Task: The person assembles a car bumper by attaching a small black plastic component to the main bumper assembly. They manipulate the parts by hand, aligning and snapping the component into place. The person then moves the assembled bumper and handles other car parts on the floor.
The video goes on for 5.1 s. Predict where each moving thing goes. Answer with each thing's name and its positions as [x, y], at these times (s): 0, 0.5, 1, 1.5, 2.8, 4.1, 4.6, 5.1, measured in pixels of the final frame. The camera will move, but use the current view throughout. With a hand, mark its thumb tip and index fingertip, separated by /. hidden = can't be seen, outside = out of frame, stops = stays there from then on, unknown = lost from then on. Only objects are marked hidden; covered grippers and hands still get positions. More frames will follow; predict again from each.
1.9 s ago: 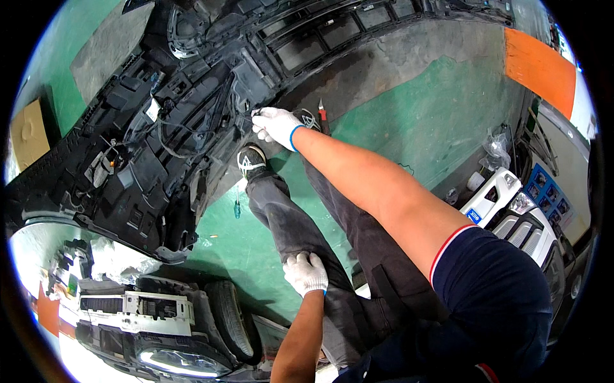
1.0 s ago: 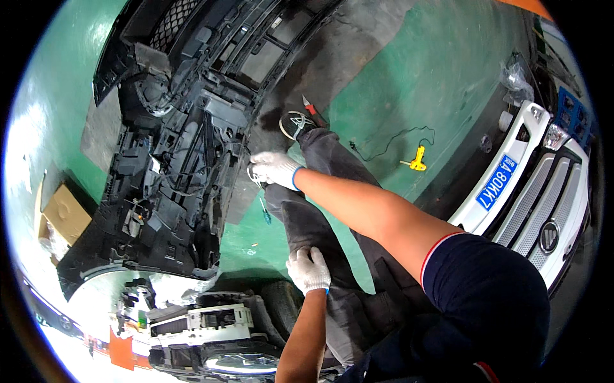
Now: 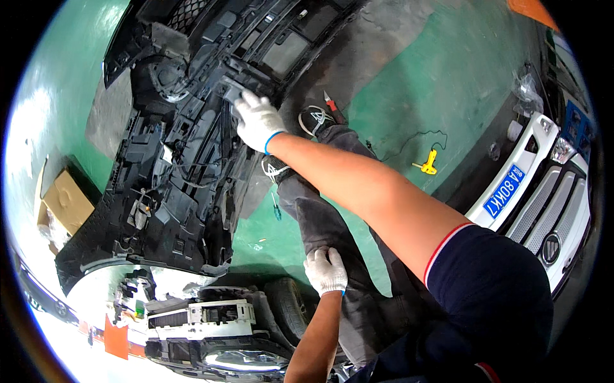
left hand: [331, 250]/[325, 250] [329, 250]/[322, 250] [323, 247]/[313, 246] [322, 244]/[311, 245] [373, 197]/[362, 199] [455, 47]/[433, 41] [464, 38]/[442, 34] [441, 40]/[419, 21]
right hand: [242, 126]/[240, 105] [294, 171]/[296, 170] [312, 232]/[308, 232] [356, 216]/[351, 212] [402, 185]/[397, 174] [440, 58]/[442, 64] [449, 55]/[450, 57] [438, 66]/[438, 66]

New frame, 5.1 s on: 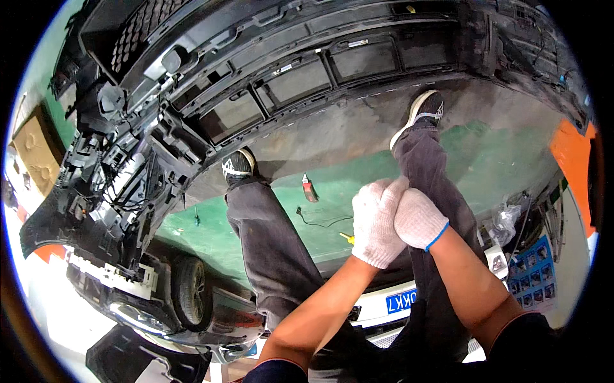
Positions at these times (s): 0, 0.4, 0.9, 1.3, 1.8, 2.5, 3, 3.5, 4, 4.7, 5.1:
left hand: [410, 216]/[403, 181] [368, 217]/[354, 187] [343, 211]/[325, 184] [350, 208]/[335, 182] [379, 206]/[369, 178] [383, 206]/[376, 178] [384, 205]/[378, 177] [371, 203]/[367, 178] [386, 275]/[419, 230] [427, 245]/[458, 212] [441, 237]/[470, 207]
right hand: [391, 222]/[393, 218] [358, 228]/[361, 223] [334, 224]/[338, 222] [332, 217]/[338, 218] [357, 213]/[361, 215] [360, 208]/[361, 210] [359, 207]/[361, 210] [345, 205]/[345, 207] [324, 259]/[317, 254] [380, 215]/[366, 214] [395, 205]/[380, 205]

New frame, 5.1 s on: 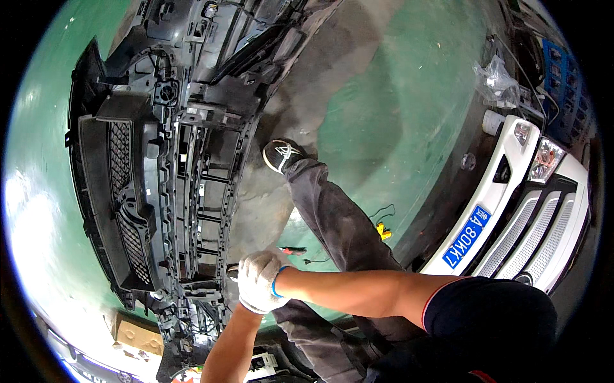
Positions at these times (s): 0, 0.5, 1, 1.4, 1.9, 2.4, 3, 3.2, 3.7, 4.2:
black car bumper with grille: [173, 201] [173, 201] [173, 201] [173, 201] [173, 201] [177, 220] [175, 240] [177, 246] [174, 242] [176, 256]
left hand: [293, 279]/[279, 261] [284, 270]/[262, 264] [251, 260]/[202, 260] [240, 251]/[234, 250] [231, 280]/[230, 277] [222, 301]/[225, 296] [222, 302]/[221, 299] [219, 302]/[218, 300] [211, 290]/[208, 288] [213, 292]/[213, 289]
right hand: [242, 289]/[246, 287] [245, 288]/[251, 284] [230, 271]/[234, 260] [263, 320]/[253, 309] [265, 301]/[242, 281] [272, 287]/[250, 270] [271, 285]/[252, 269] [263, 289]/[243, 274] [265, 286]/[248, 266] [267, 288]/[250, 269]

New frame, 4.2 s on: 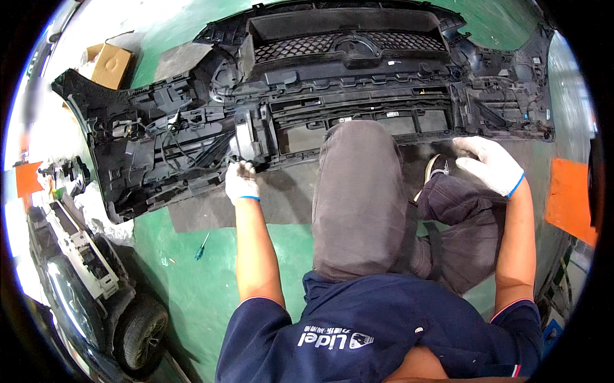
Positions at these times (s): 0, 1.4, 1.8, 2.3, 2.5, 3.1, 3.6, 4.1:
left hand: [232, 164]/[234, 163] [233, 127]/[229, 133] [231, 130]/[228, 133] [235, 138]/[228, 134] [236, 133]/[222, 128] [238, 129]/[216, 122] [236, 128]/[219, 120] [236, 177]/[227, 176]
right hand: [462, 164]/[460, 144] [467, 187]/[467, 168] [466, 186]/[465, 166] [466, 185]/[465, 165] [466, 184]/[465, 164] [463, 183]/[462, 165] [462, 188]/[461, 169] [462, 181]/[461, 162]

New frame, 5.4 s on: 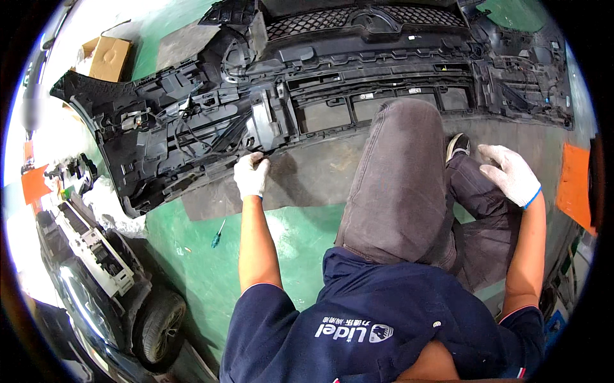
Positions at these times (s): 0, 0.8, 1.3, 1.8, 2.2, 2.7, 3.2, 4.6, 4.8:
left hand: [268, 161]/[260, 154] [266, 151]/[260, 147] [198, 158]/[212, 145] [221, 125]/[231, 114] [276, 117]/[270, 111] [281, 118]/[264, 106] [287, 120]/[262, 104] [268, 131]/[253, 119] [266, 134]/[250, 123]
right hand: [488, 171]/[485, 151] [485, 166]/[482, 146] [489, 166]/[488, 145] [490, 170]/[488, 150] [491, 168]/[488, 146] [494, 155]/[485, 128] [493, 156]/[485, 127] [487, 193]/[481, 160] [483, 191]/[473, 159]

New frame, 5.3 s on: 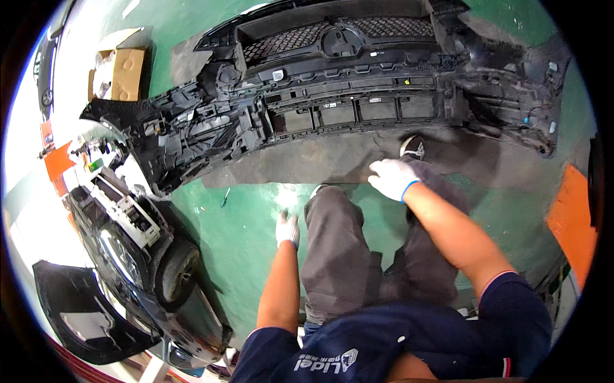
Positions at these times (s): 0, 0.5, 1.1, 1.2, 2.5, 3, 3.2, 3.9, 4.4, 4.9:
left hand: [294, 215]/[285, 211] [274, 303]/[270, 300] [209, 296]/[214, 293] [209, 298]/[215, 296] [100, 207]/[104, 205] [92, 200]/[97, 200] [87, 195]/[91, 196] [77, 204]/[78, 213] unknown
right hand: [372, 178]/[376, 172] [456, 217]/[456, 204] [243, 253]/[249, 244] [233, 242]/[241, 235] [95, 136]/[96, 138] [77, 97]/[81, 95] [75, 92]/[80, 90] [64, 127]/[68, 125] [72, 121]/[75, 118] [76, 116]/[78, 115]

